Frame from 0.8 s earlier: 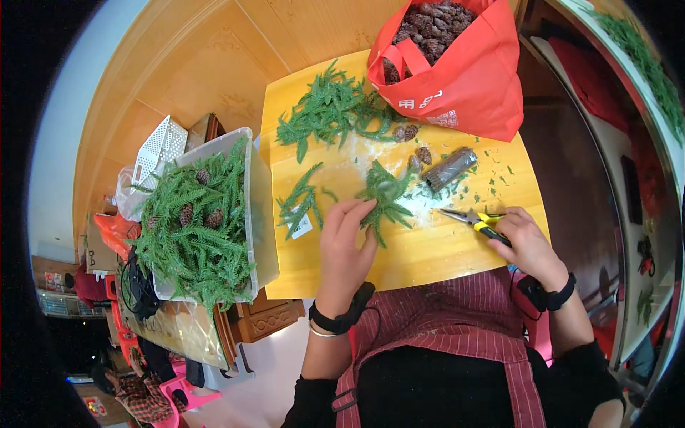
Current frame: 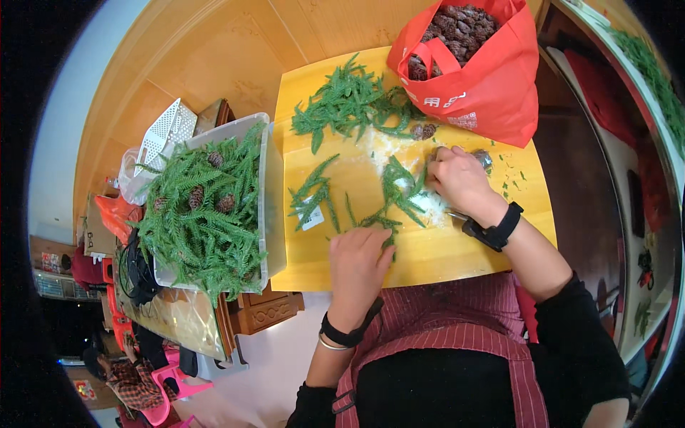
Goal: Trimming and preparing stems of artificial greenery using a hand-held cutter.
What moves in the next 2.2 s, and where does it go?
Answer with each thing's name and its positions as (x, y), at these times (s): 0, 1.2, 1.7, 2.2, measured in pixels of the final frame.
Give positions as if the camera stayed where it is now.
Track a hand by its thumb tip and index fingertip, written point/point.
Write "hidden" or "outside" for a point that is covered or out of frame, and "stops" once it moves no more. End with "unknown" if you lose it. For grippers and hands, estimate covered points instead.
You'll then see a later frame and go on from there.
green artificial pine sprig: (375, 225) (354, 228) stops
small brown pine cone: hidden hidden (428, 163) (443, 201)
thin wire piece: hidden (491, 158) (506, 157) (488, 173)
left hand: (390, 248)/(387, 233) (427, 174)/(437, 162) (429, 172)/(423, 160) (444, 215)/(433, 189)
right hand: (439, 180)/(437, 176) (506, 158)/(499, 153) (520, 159)/(520, 138) (501, 175)/(499, 164)

